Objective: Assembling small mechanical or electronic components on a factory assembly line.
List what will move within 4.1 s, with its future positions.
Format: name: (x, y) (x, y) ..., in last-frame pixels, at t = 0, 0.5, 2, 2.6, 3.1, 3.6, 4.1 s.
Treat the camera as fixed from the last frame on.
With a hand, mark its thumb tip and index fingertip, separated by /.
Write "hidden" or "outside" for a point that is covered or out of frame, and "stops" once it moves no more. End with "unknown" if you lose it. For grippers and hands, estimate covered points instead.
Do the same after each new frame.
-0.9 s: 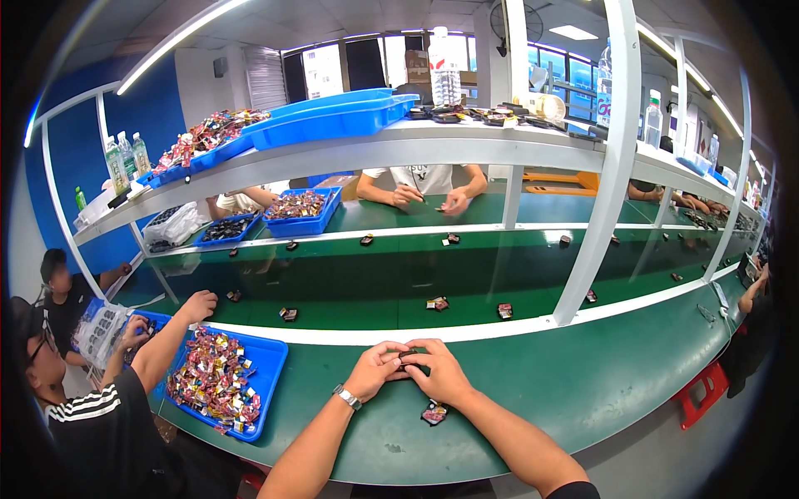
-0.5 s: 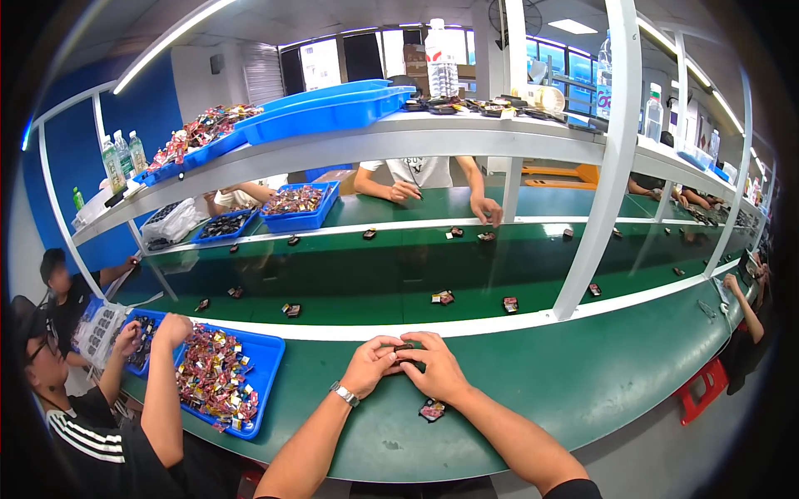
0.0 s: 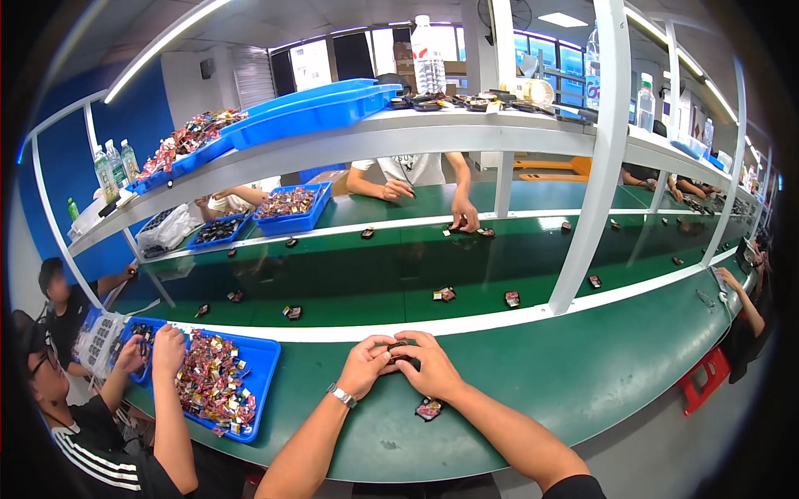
small black housing with red circuit board: (399, 353) (395, 352) (398, 357) (424, 323) (437, 309) stops
small black housing with red circuit board: (444, 294) (444, 294) (444, 294) (444, 294) (479, 290) (347, 372) (363, 364)
right hand: (400, 362)/(394, 353) (404, 356)/(402, 349) (406, 355)/(405, 346) (431, 315)/(434, 311) (494, 297)/(508, 278) (422, 361)/(417, 330) (409, 359)/(406, 344)

